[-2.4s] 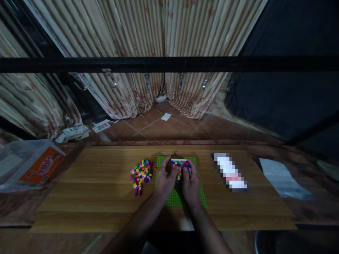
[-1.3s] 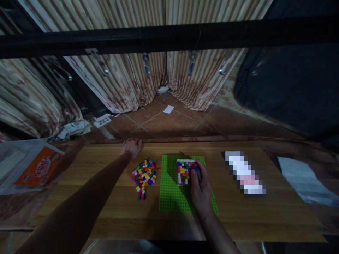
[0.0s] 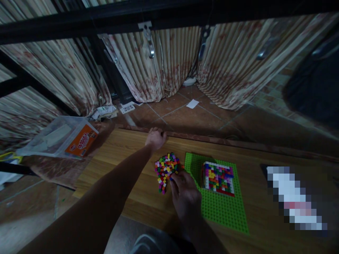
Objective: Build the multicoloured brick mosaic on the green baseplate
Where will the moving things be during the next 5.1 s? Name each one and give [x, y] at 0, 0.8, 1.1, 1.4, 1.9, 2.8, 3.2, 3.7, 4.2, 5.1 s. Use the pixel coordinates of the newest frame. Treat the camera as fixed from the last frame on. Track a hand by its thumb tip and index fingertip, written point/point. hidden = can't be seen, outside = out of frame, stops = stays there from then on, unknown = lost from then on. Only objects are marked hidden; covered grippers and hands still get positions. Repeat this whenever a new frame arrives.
small blue brick: [172, 180] [169, 193] [166, 201] [165, 202] [167, 202] [232, 190] [232, 190] [232, 189] [231, 187] [229, 185]
right hand: [172, 180]/[170, 176] [175, 188]/[171, 187] [178, 191]/[173, 185] [164, 203]/[164, 197] [166, 204]/[164, 201] [233, 196]/[230, 188] [234, 196]/[229, 189] [233, 196]/[230, 185] [232, 195]/[229, 182] [230, 194]/[226, 183]

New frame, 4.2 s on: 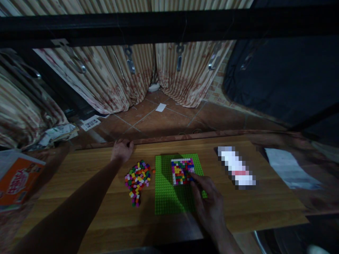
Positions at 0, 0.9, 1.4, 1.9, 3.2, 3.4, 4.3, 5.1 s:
small blue brick: [191, 178] [190, 177] [189, 177] [189, 177] [183, 173] [181, 171] hidden hidden
right hand: [194, 184]/[190, 174] [193, 184]/[188, 175] [193, 184]/[189, 176] [193, 183]/[188, 175] [185, 176]/[184, 173] [184, 175]/[182, 173] [189, 171]/[192, 163] [182, 167]/[192, 158]

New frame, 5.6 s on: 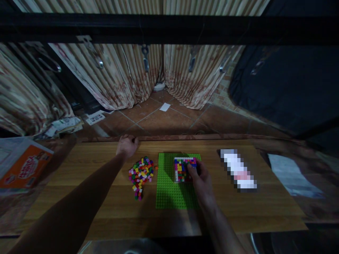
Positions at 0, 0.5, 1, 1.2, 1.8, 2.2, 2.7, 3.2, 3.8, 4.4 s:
right hand: [189, 164]/[192, 159] [185, 169]/[191, 159] [185, 169]/[192, 158] [185, 169]/[191, 158] [185, 170]/[191, 158] [185, 168]/[190, 159] [184, 166]/[190, 159] stops

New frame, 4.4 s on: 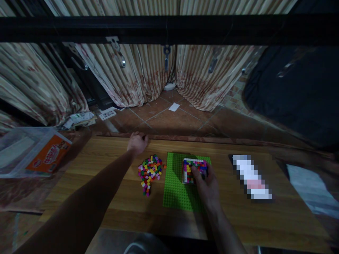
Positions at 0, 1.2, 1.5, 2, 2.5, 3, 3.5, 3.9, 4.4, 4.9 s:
right hand: [194, 166]/[200, 161] [200, 163]/[199, 163] [203, 163]/[199, 163] [204, 163]/[200, 160] [207, 169]/[201, 161] [206, 168]/[201, 162] [206, 168]/[200, 161] [205, 167]/[200, 160] [202, 168]/[201, 161] [202, 167]/[200, 161]

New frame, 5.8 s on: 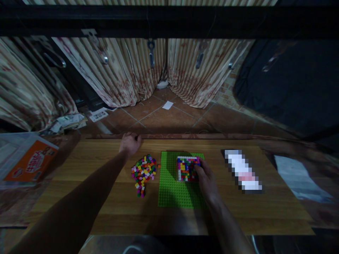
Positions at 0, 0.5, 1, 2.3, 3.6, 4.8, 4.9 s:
right hand: [195, 164]/[193, 158] [196, 164]/[194, 158] [196, 164]/[194, 158] [196, 165]/[196, 159] [188, 168]/[193, 159] [144, 176]/[145, 174] [145, 174]/[145, 174]

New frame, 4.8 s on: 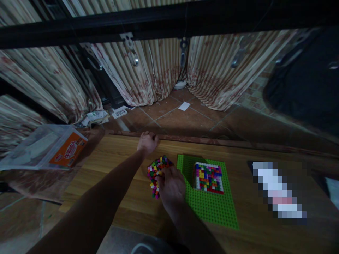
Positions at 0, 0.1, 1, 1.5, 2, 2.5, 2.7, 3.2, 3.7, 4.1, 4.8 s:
small yellow brick: hidden hidden [203, 202] [224, 193] [223, 197] [223, 197] [222, 195] [222, 194] [222, 195] [221, 186] hidden
right hand: [160, 176]/[160, 174] [160, 174]/[160, 174] [202, 205]/[198, 197] [225, 197]/[221, 192] [222, 199]/[219, 194] [223, 199]/[219, 194] [223, 199]/[220, 194] [224, 198]/[221, 195] [224, 198]/[220, 195] [226, 191]/[221, 188] [211, 174]/[209, 174]

